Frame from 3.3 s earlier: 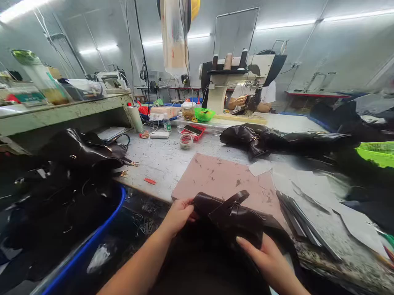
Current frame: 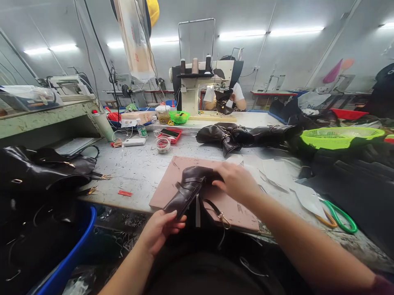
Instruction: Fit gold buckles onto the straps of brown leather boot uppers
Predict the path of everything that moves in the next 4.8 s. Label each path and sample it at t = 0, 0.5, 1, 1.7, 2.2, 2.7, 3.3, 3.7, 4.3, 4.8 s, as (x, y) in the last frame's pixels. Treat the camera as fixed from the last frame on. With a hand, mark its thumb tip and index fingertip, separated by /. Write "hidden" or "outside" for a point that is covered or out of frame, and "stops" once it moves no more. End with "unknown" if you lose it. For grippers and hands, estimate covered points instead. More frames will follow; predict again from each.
brown leather boot upper: (192, 187) (191, 170) (224, 195) (214, 201) (210, 190) (207, 191) (206, 192) (207, 198) (206, 197) (207, 195)
gold buckle: (224, 220) (202, 209) (257, 197) (258, 174) (206, 207) (219, 218) (212, 227) (214, 241) (212, 238) (211, 236)
left hand: (181, 212)/(181, 214) (180, 188)/(182, 185) (187, 234)/(187, 239) (193, 202)/(193, 200) (209, 209)/(209, 211) (214, 220)/(222, 204) (221, 231)/(224, 212) (220, 247)/(231, 255) (221, 233)/(221, 232) (226, 247)/(224, 245)
right hand: (216, 182)/(216, 177) (221, 182)/(219, 179) (243, 195)/(235, 196) (258, 177)/(241, 187) (231, 216)/(225, 218) (231, 221)/(229, 221) (225, 234)/(217, 227) (227, 280)/(231, 279) (243, 222)/(228, 214) (230, 226)/(221, 230)

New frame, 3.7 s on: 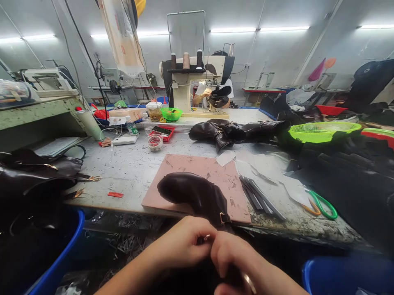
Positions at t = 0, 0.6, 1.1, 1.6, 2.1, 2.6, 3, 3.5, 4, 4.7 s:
gold buckle: (206, 238) (205, 236) (204, 234) (212, 232) (212, 233) (212, 235) (207, 234) (212, 226) (219, 229) (213, 232)
left hand: (212, 244)/(223, 251) (214, 230)/(214, 230) (218, 244)/(217, 242) (214, 235)/(213, 233) (217, 227)/(210, 225) (215, 233)/(212, 231) (219, 247)/(210, 233) (221, 236)/(221, 226) (225, 231)/(220, 226) (223, 239)/(222, 234)
right hand: (219, 279)/(223, 277) (234, 218)/(220, 211) (222, 223)/(213, 227) (219, 238)/(211, 216) (220, 233)/(211, 236) (231, 244)/(226, 245) (237, 248)/(237, 248) (242, 231)/(243, 232) (228, 230)/(234, 233) (227, 233)/(223, 235)

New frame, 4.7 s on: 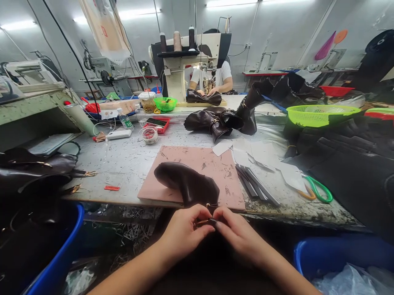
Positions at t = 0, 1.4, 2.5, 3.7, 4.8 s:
brown leather boot upper: (192, 185) (185, 183) (175, 183) (180, 184) (184, 182)
gold buckle: (204, 222) hidden (201, 218) (207, 207) (205, 208)
left hand: (213, 228)/(212, 223) (206, 211)/(209, 217) (204, 223)/(204, 216) (210, 207)/(214, 212) (204, 209)/(207, 211)
right hand: (217, 223)/(213, 224) (209, 216)/(217, 234) (213, 217)/(210, 221) (209, 214)/(209, 229) (210, 220)/(204, 223)

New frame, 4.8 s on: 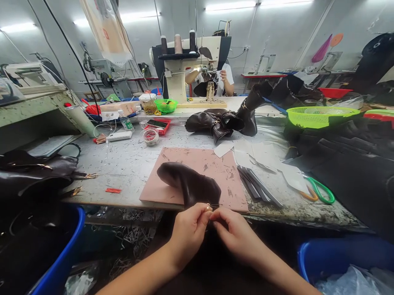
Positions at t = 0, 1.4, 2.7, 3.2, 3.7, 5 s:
brown leather boot upper: (195, 184) (214, 180) (201, 170) (220, 148) stops
black fabric lining piece: hidden hidden hidden (340, 148) (302, 152) (264, 210)
right hand: (215, 222)/(209, 225) (216, 215)/(223, 233) (221, 186)/(211, 166) (340, 148)/(344, 149) (301, 158)/(299, 156) (286, 166)/(291, 158)

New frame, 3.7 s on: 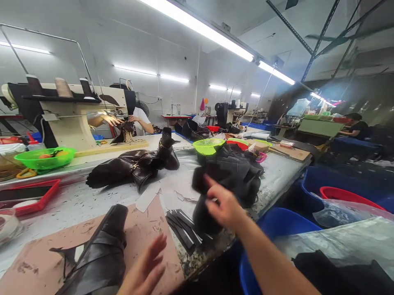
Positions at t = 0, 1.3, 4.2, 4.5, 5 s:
brown leather boot upper: (98, 258) (98, 258) outside outside outside
black fabric lining piece: (208, 197) outside outside outside hidden
right hand: (209, 203)/(208, 203) (180, 261)/(180, 248) outside/(115, 293) outside/(119, 290) outside

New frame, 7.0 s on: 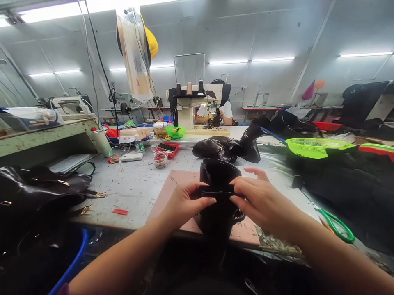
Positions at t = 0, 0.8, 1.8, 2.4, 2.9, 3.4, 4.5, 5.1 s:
brown leather boot upper: (219, 205) (223, 204) (232, 216) (234, 232) (230, 236) (237, 231) (255, 228) (261, 227)
black fabric lining piece: (217, 195) (220, 196) (226, 196) (233, 201) (235, 203) (242, 199) (250, 203) (252, 199)
left hand: (216, 200)/(215, 193) (213, 202)/(212, 200) (210, 206)/(219, 209) (211, 216)/(228, 217) (215, 217)/(219, 215) (239, 213)/(240, 209) (237, 212)/(251, 209) (240, 206)/(248, 204)
right hand: (235, 195)/(240, 204) (236, 194)/(243, 200) (236, 203)/(251, 210) (239, 218)/(253, 217) (250, 215)/(269, 220) (252, 207)/(261, 217) (265, 204)/(281, 217) (260, 206)/(259, 212)

